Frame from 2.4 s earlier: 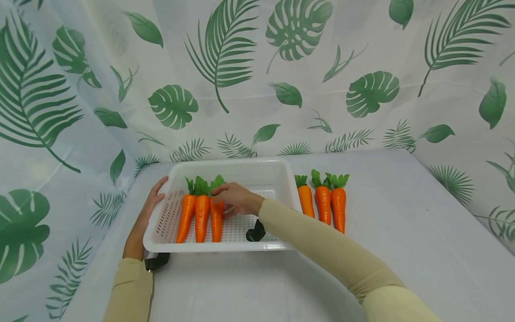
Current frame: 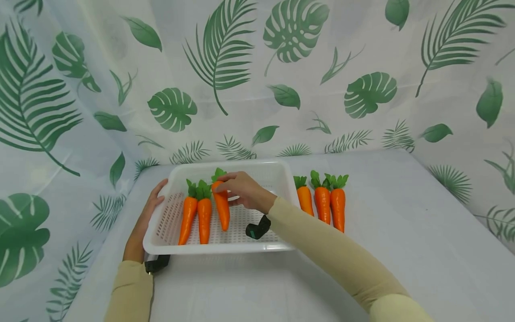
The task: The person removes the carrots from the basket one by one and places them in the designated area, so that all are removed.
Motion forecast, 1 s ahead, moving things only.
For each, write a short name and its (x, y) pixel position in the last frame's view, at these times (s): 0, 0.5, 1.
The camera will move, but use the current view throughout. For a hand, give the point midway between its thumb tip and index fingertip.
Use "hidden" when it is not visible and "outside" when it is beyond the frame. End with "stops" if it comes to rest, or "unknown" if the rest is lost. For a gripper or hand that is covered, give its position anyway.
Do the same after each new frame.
orange carrot with green leaves: (221, 204) (230, 193) (242, 186)
right hand: (224, 185) (233, 175) (246, 167)

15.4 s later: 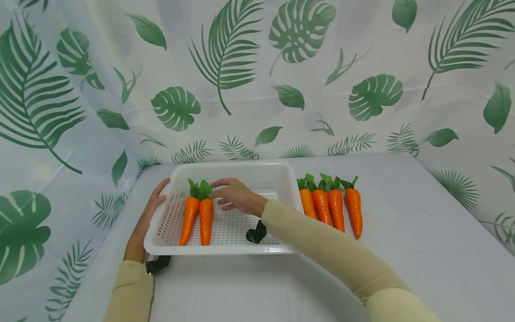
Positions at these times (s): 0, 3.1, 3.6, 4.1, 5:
orange carrot with green leaves: (206, 217) (198, 224) (197, 222) (200, 219) (210, 209)
right hand: (219, 191) (206, 205) (205, 201) (208, 196) (215, 186)

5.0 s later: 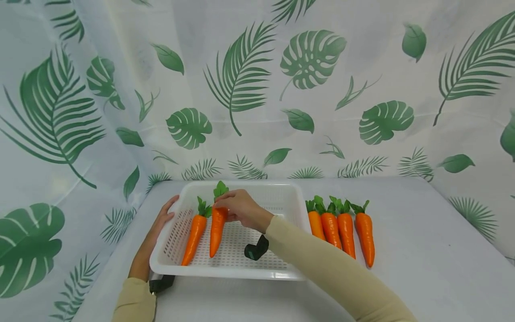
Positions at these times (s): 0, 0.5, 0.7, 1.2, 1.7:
orange carrot with green leaves: (217, 227) (222, 221) (224, 217) (234, 211) (249, 205)
right hand: (223, 204) (228, 197) (230, 195) (238, 189) (254, 183)

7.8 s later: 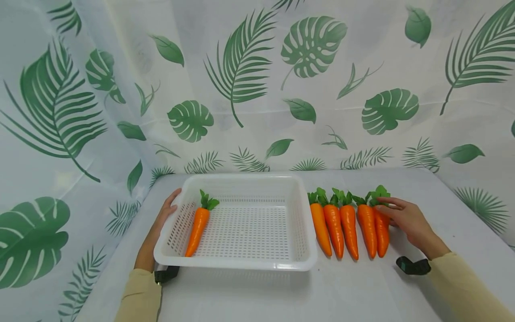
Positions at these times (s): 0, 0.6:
right hand: (388, 202) (402, 187)

